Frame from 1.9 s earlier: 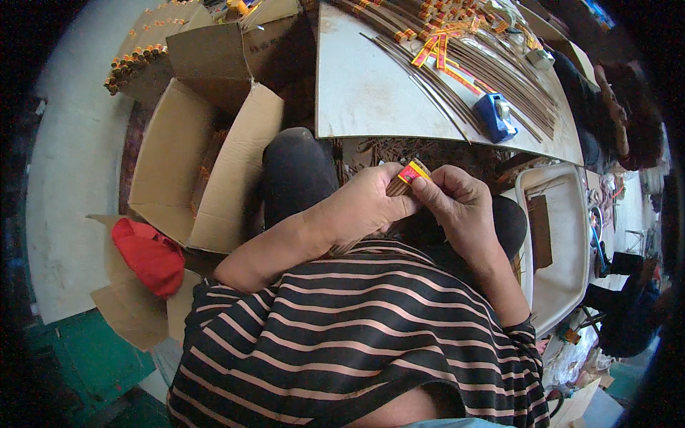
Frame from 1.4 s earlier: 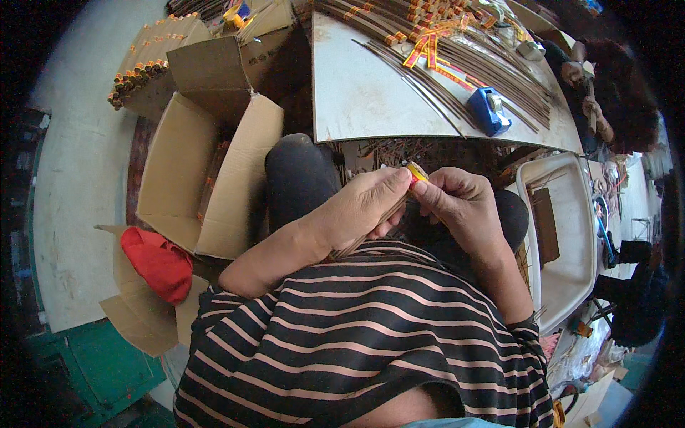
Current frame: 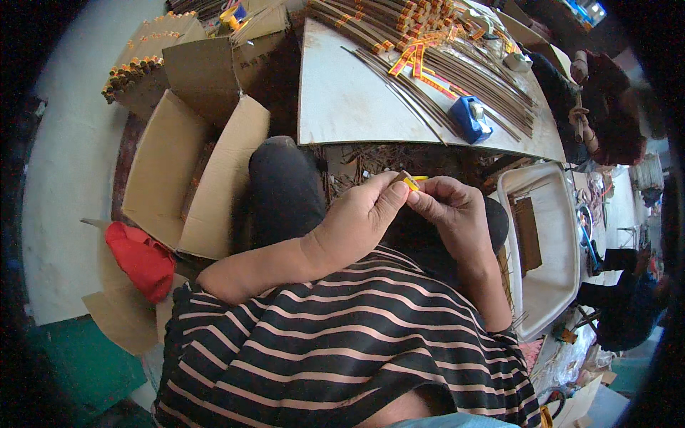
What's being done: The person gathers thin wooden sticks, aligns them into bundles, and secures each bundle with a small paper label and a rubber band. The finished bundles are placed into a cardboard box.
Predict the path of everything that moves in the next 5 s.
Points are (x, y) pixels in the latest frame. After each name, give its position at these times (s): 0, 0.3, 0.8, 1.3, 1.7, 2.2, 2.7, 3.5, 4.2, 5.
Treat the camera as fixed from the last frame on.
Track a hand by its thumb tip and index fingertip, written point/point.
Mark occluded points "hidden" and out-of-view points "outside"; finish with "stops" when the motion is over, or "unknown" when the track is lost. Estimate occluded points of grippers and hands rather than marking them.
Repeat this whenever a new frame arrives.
labeled bundle of wooden sticks: (392, 190) (411, 195) (409, 230) (398, 234) (380, 238) (382, 243) (380, 213) (373, 232) (387, 226) (427, 132)
red and yellow paper label: (411, 182) (420, 191) (420, 198) (413, 195) (416, 219) (423, 229) (411, 181) (422, 197) (444, 186) (471, 77)
left hand: (404, 188)/(404, 189) (415, 196)/(409, 175) (423, 209)/(400, 173) (418, 204)/(408, 177) (399, 191)/(414, 188) (420, 207)/(435, 213) (406, 185)/(403, 175) (414, 181)/(428, 208) (441, 190)/(440, 206) (471, 70)/(471, 87)
right hand: (407, 197)/(412, 195) (417, 206)/(411, 201) (425, 219)/(411, 211) (420, 209)/(415, 208) (421, 221)/(417, 210) (428, 224)/(424, 222) (405, 198)/(414, 197) (420, 213)/(421, 184) (435, 201)/(446, 190) (475, 131)/(477, 137)

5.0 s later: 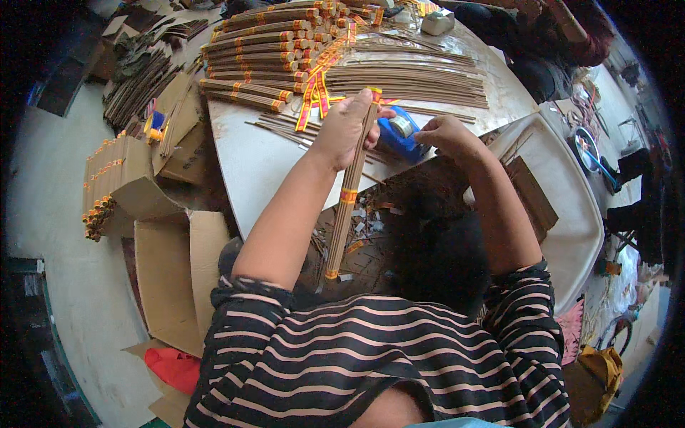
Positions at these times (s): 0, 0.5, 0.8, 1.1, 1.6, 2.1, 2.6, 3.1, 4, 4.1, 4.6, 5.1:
labeled bundle of wooden sticks: (350, 190) (361, 177) (361, 177) (361, 177) (313, 238) (306, 320) (307, 322) (311, 328) (320, 338) (320, 337) (320, 339) (325, 335)
red and yellow paper label: (372, 94) (387, 94) (386, 93) (388, 96) (373, 122) (368, 215) (363, 223) (363, 230) (371, 262) (370, 259) (371, 253) (376, 248)
left hand: (366, 87)/(379, 105) (384, 90)/(392, 104) (383, 89)/(392, 104) (385, 90)/(394, 104) (367, 121)/(386, 147) (362, 224)/(378, 230) (358, 234)/(374, 236) (353, 250)/(370, 251) (342, 250)/(378, 267) (339, 246)/(378, 266) (351, 257)/(370, 266) (345, 241)/(379, 258)
right hand: (416, 141)/(422, 143) (431, 140)/(432, 146) (431, 148)/(431, 153) (430, 159)/(429, 164) (430, 170)/(430, 168) (378, 237)/(387, 230) (370, 241)/(383, 234) (370, 246)/(388, 234) (380, 274)/(387, 254) (379, 272)/(384, 252) (377, 270)/(357, 231) (359, 257)/(363, 243)

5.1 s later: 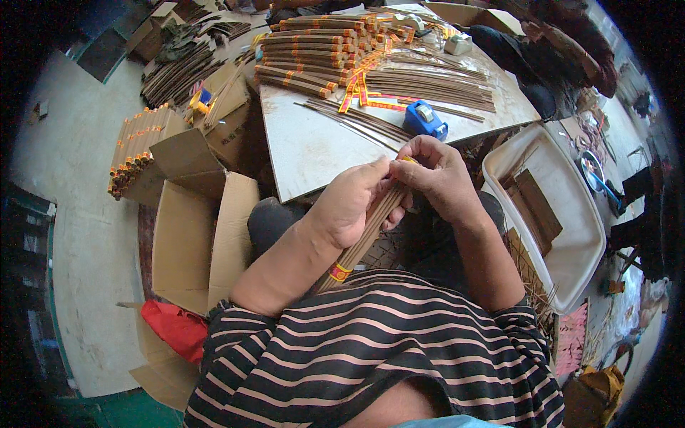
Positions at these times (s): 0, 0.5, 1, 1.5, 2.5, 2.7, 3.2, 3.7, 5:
labeled bundle of wooden sticks: (356, 245) (352, 243) (298, 154) (282, 103) (213, 244) (220, 248) (221, 255) (222, 256) (213, 251)
red and yellow paper label: (407, 163) (402, 165) (279, 46) (251, 48) (209, 210) (217, 215) (216, 223) (216, 223) (207, 222)
left hand: (385, 154)/(408, 175) (384, 149)/(403, 176) (264, 51)/(309, 47) (296, 94)/(292, 97) (217, 242)/(215, 241) (223, 250)/(220, 245) (225, 253)/(223, 249) (222, 263)/(224, 261) (212, 253)/(209, 250)
right hand: (395, 163)/(397, 162) (407, 172)/(391, 148) (435, 131)/(420, 123) (426, 149)/(416, 150) (376, 163)/(375, 172) (356, 162)/(359, 170) (346, 152)/(349, 155) (341, 155)/(345, 158) (341, 157)/(347, 162)

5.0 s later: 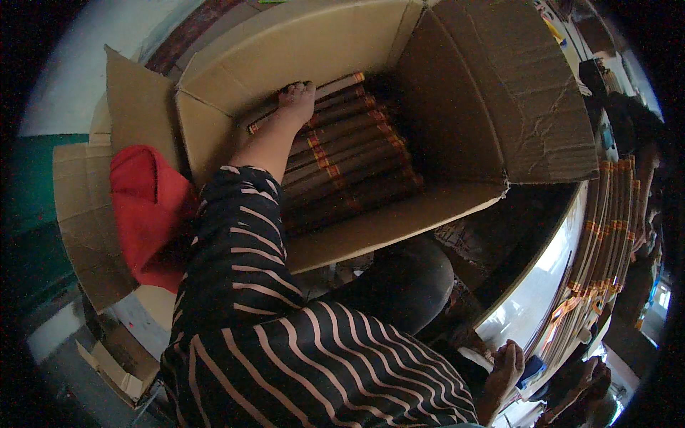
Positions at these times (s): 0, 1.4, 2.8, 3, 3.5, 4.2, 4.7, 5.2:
red and yellow paper label: (359, 77) (374, 83) (374, 83) (374, 83) (374, 83) (374, 83) (374, 83) hidden
labeled bundle of wooden sticks: (319, 113) (332, 127) (325, 124) (324, 125) (325, 126) (317, 107) (304, 111) hidden
left hand: (311, 101)/(311, 89) (332, 149)/(339, 113) (332, 157)/(329, 127) (328, 154)/(329, 125) (334, 160)/(337, 126) (318, 116)/(317, 88) (322, 130)/(313, 112) (331, 128)/(333, 109)
right hand: (514, 346)/(508, 342) (513, 354)/(508, 348) (513, 358)/(509, 352) (512, 356)/(508, 350) (512, 356)/(508, 350) (512, 355)/(509, 349) (514, 357)/(510, 351) (508, 375)/(505, 370)

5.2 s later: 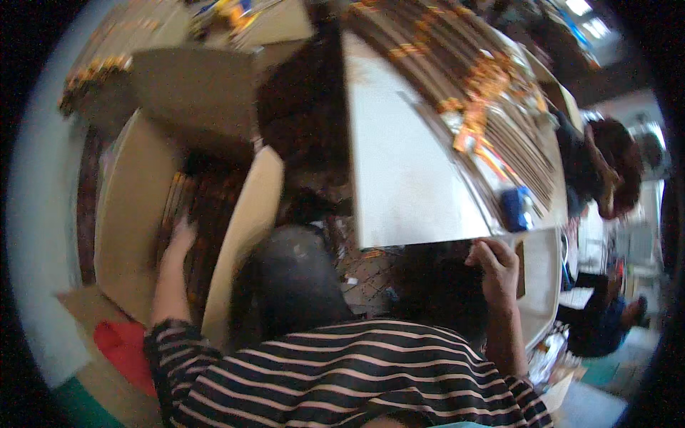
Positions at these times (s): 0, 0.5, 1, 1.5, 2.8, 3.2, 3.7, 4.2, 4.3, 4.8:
bunch of bare wooden sticks: (524, 150) (524, 150) (513, 152) (517, 151) (547, 168) (527, 159) (494, 172) (469, 225) (464, 223) (446, 211)
left hand: (195, 219)/(188, 206) (395, 167)/(397, 158) (473, 184)/(470, 182) (458, 176)/(457, 175) (574, 189)/(574, 148) (557, 185)/(558, 154) (526, 97)/(514, 101) (458, 129)/(452, 146) (455, 148)/(447, 170) (441, 144)/(434, 158)
right hand: (481, 245)/(476, 243) (540, 209)/(544, 195) (515, 178)/(522, 161) (528, 170)/(529, 162) (476, 193)/(474, 159) (453, 181)/(455, 177) (452, 224)/(451, 216) (446, 267)/(446, 257) (442, 266)/(441, 254) (427, 260)/(430, 251)

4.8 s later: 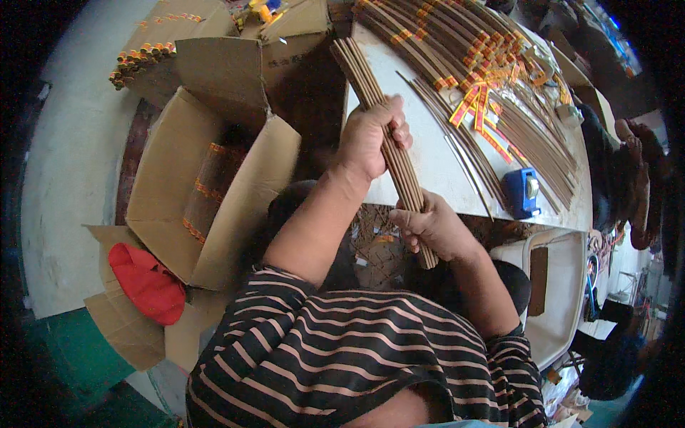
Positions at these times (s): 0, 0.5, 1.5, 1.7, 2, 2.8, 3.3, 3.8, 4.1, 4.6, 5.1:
bunch of bare wooden sticks: (393, 153) (401, 163) (396, 168) (401, 167) (399, 164) (398, 166) (395, 160) (394, 166) stops
left hand: (396, 97)/(393, 111) (400, 100)/(398, 117) (388, 91)/(391, 108) (398, 96)/(398, 108) (406, 107)/(398, 106) (395, 98)/(390, 111) (402, 104)/(394, 108) (395, 102)/(385, 110) (404, 106)/(393, 120) (398, 104)/(389, 119) (397, 99)/(393, 115)
right hand: (393, 215)/(401, 209) (397, 223)/(405, 222) (412, 206)/(400, 213) (404, 220)/(400, 220) (395, 222)/(404, 217) (392, 225)/(399, 220) (395, 220)/(403, 217) (392, 225)/(402, 220) (393, 220)/(403, 216) (391, 222)/(398, 217) (393, 230)/(398, 225)

